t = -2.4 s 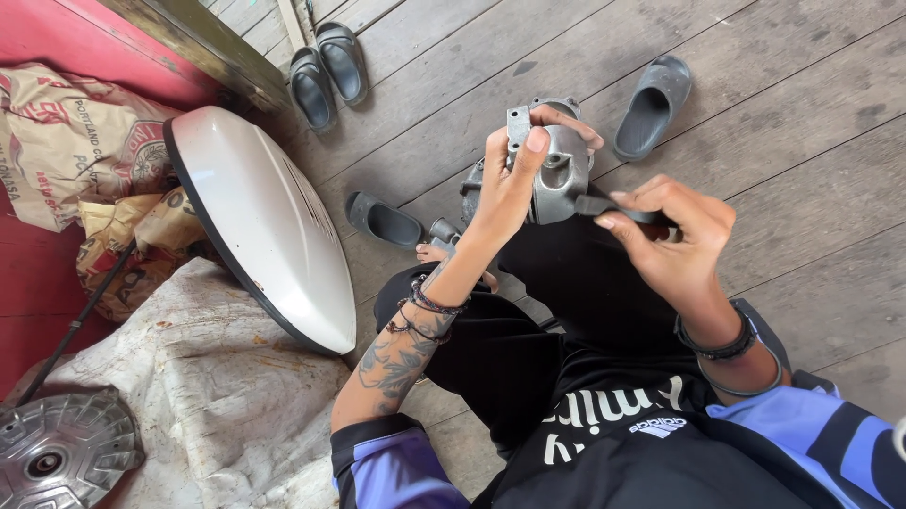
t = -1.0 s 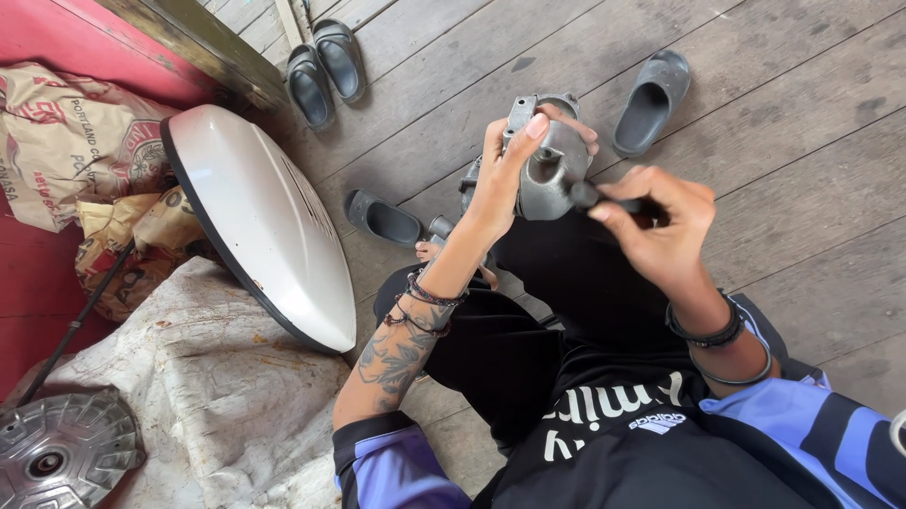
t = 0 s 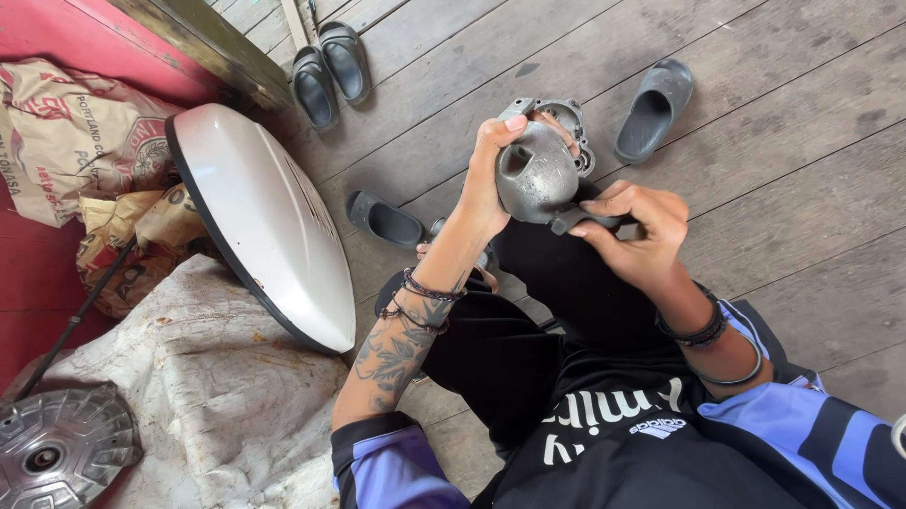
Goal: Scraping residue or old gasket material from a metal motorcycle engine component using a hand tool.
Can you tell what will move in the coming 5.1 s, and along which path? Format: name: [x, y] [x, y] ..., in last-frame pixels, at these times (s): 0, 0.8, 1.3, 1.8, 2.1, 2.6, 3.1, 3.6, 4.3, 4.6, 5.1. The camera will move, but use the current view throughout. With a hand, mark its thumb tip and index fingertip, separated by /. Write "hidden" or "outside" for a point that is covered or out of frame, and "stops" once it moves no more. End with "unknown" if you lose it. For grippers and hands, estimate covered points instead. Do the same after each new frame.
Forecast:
silver metal engine component: [537, 170] [535, 170] [534, 175] [538, 176] [541, 175] [557, 185] [559, 196] [570, 209] [569, 207] [566, 193] [578, 198]
dark long-handled scraping brush: [612, 219] [620, 194] [612, 200] [649, 179] [636, 193] [661, 164] [691, 132] [689, 115] [688, 104] [667, 142] [700, 111]
left hand: [533, 120]/[561, 142] [533, 106]/[562, 117] [539, 110]/[571, 120] [539, 117]/[572, 125] [538, 127]/[579, 149] [553, 149]/[533, 133] [553, 137]/[594, 173] [561, 145]/[532, 176] [558, 142]/[530, 174] [554, 156]/[545, 183] [568, 141]/[547, 185]
right hand: [568, 222]/[587, 210] [561, 232]/[576, 215] [554, 240]/[570, 221] [588, 212]/[612, 189] [573, 228]/[596, 202] [601, 190]/[618, 171] [601, 189]/[615, 158] [599, 175]/[603, 144] [598, 174]/[606, 139] [573, 213]/[577, 183] [600, 187]/[606, 155]

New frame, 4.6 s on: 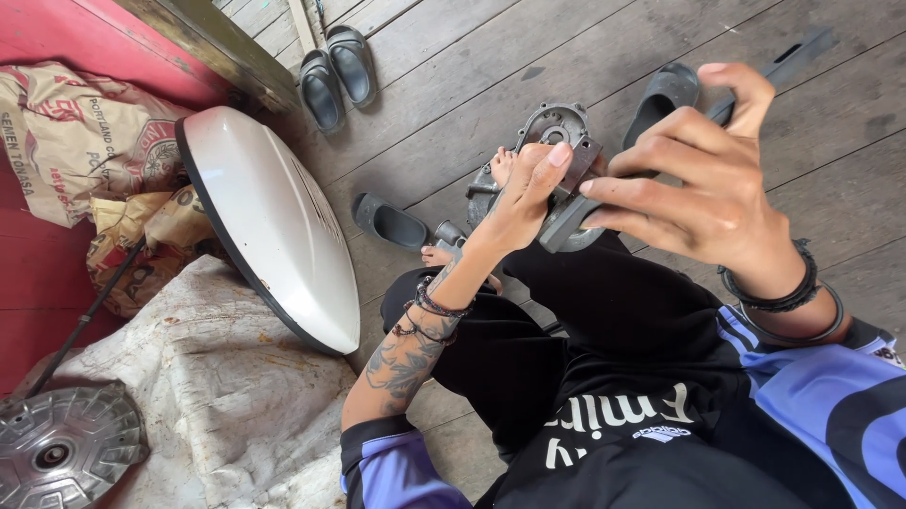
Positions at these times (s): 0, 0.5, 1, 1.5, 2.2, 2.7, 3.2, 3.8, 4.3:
silver metal engine component: [575, 195] [587, 200] [591, 212] [590, 200] stops
dark long-handled scraping brush: [679, 144] [714, 113] [715, 108] [713, 90] [703, 101] [714, 96] [724, 116] [692, 136] [723, 116]
left hand: [563, 157]/[553, 184] [578, 142]/[556, 187] [568, 173]/[599, 207] [620, 238]/[632, 198] [622, 240]/[633, 188] [622, 237]/[634, 197] [623, 243]/[629, 202] [610, 252]/[625, 215] [610, 243]/[628, 208]
right hand: [583, 215]/[587, 184] [611, 189]/[617, 157] [619, 177]/[632, 141] [620, 139]/[639, 122] [610, 152]/[632, 134] [617, 137]/[641, 117] [615, 172]/[638, 144] [622, 207]/[632, 176] [657, 150]/[683, 126]

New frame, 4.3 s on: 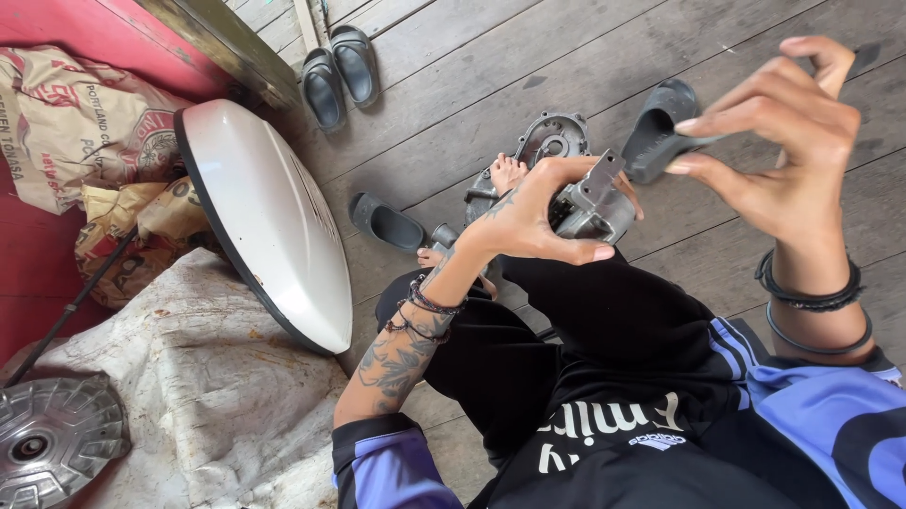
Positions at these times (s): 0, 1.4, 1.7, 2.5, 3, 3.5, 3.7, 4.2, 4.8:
silver metal engine component: [596, 202] [556, 172] [555, 164] [553, 165] [557, 166] [560, 170] [565, 169] [574, 167] [584, 169]
dark long-handled scraping brush: [729, 127] [678, 147] [643, 197] [640, 197] [618, 229] [634, 226] [652, 195] [657, 206] [672, 199]
left hand: [615, 249]/[633, 214] [555, 148]/[535, 130] [551, 136]/[589, 133] [553, 137]/[585, 132] [572, 145]/[600, 153] [576, 150]/[583, 127] [583, 156]/[589, 129] [576, 159]/[573, 125] [591, 151]/[599, 136]
right hand: [663, 158]/[689, 135] [604, 174]/[635, 160] [575, 225]/[597, 205] [578, 220]/[601, 202] [577, 232]/[605, 230] [589, 221]/[615, 218] [606, 190]/[630, 186] [606, 192]/[637, 195] [631, 189]/[659, 195]

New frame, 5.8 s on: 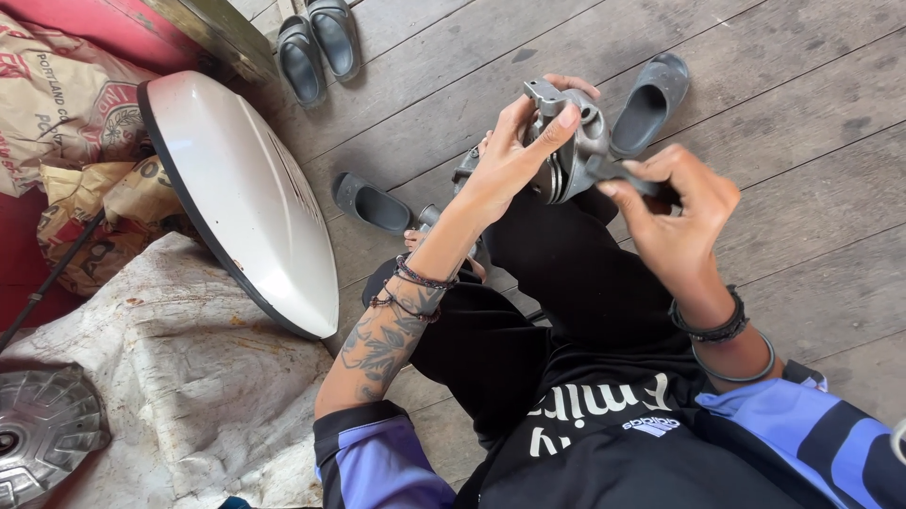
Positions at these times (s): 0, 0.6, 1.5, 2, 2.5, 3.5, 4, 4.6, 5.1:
dark long-handled scraping brush: [650, 185] [625, 211] [636, 202] [638, 204] [636, 203] [641, 187] [659, 160] [647, 179] [633, 190]
left hand: [578, 108]/[588, 116] [575, 104]/[592, 105] [581, 105]/[593, 104] [579, 106]/[592, 109] [582, 108]/[586, 120] [598, 98]/[597, 98] [601, 101]/[594, 92] [588, 104]/[577, 105] [606, 100]/[588, 110]
right hand: [600, 177]/[635, 183] [580, 209]/[617, 216] [587, 199]/[622, 202] [583, 199]/[624, 205] [578, 198]/[608, 198] [590, 186]/[623, 181] [604, 153]/[636, 146] [594, 176]/[627, 168] [582, 189]/[617, 181]

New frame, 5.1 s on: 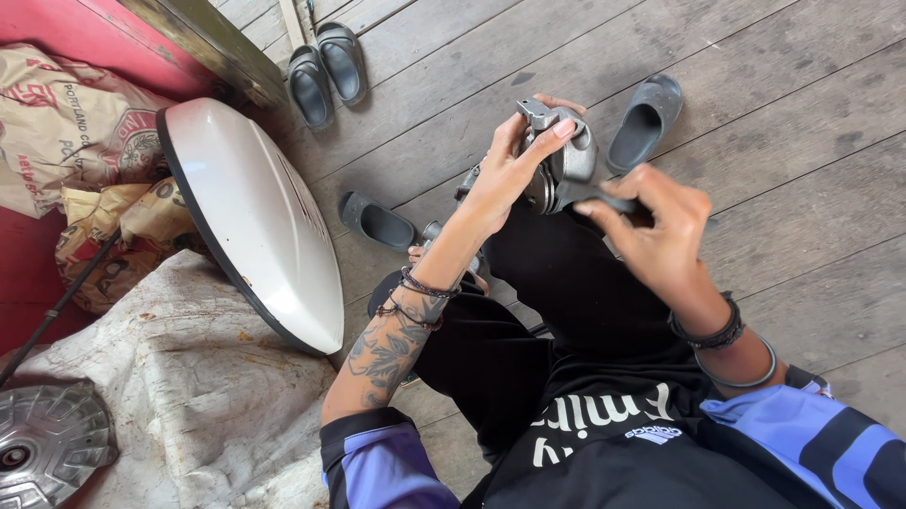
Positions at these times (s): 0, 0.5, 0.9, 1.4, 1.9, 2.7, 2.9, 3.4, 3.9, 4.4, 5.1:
silver metal engine component: [561, 157] [564, 160] [576, 173] [563, 167] [550, 158] [543, 154] [543, 154] [546, 155] stops
dark long-handled scraping brush: [626, 204] [653, 199] [663, 180] [637, 201] [611, 202] [609, 217] [616, 196] [596, 199] [614, 183] [604, 196] [607, 205]
left hand: [595, 120]/[580, 129] [550, 112]/[586, 107] [583, 134]/[606, 136] [582, 130]/[575, 123] [578, 126]/[548, 110] [537, 110]/[539, 103] [542, 118]/[538, 104] [571, 137]/[559, 120] [569, 150]/[559, 115] [554, 129]/[564, 117] [552, 132]/[568, 113]
right hand: [578, 204]/[610, 196] [597, 191]/[623, 187] [609, 174]/[643, 174] [619, 191]/[619, 184] [594, 183]/[603, 183] [586, 205]/[584, 202] [589, 191]/[598, 179] [549, 208]/[569, 201] [572, 186]/[592, 182] [555, 203]/[576, 201] [577, 203]/[588, 203]

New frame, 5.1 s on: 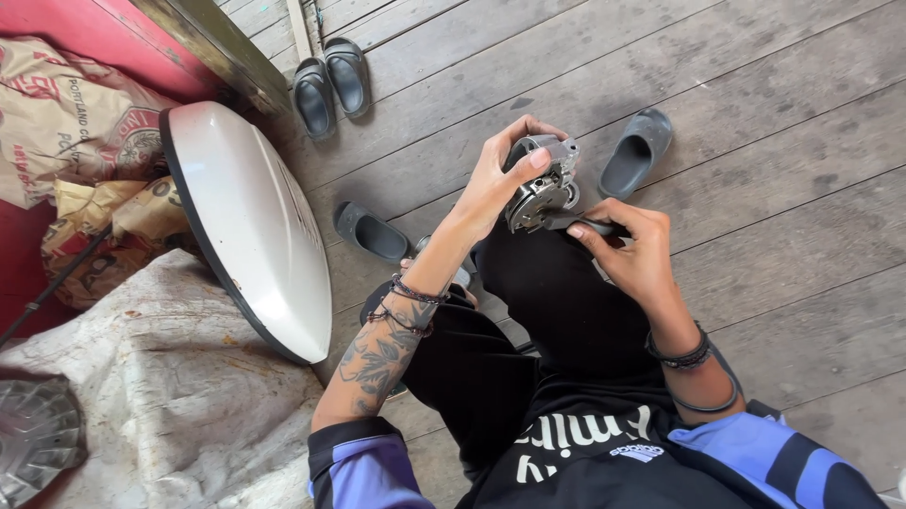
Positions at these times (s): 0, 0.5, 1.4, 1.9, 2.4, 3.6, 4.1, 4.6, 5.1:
silver metal engine component: [541, 181] [533, 181] [570, 180] [571, 179] [554, 163] [585, 165] [581, 161] [588, 163] [578, 163]
dark long-handled scraping brush: [597, 226] [607, 218] [629, 263] [624, 260] [622, 265] [610, 240] [596, 254] [605, 253] [615, 234]
left hand: [549, 154]/[564, 137] [539, 148]/[568, 142] [534, 124]/[602, 122] [522, 133]/[592, 117] [490, 104]/[570, 107] [563, 116]/[601, 118] [563, 103]/[595, 126] [573, 105]/[604, 127] [562, 99]/[588, 128]
right hand: [569, 223]/[579, 223] [581, 212]/[590, 212] [633, 262]/[617, 266] [635, 266]/[612, 252] [627, 270]/[607, 281] [618, 248]/[604, 279] [601, 259]/[593, 291] [613, 257]/[603, 287] [623, 240]/[614, 269]

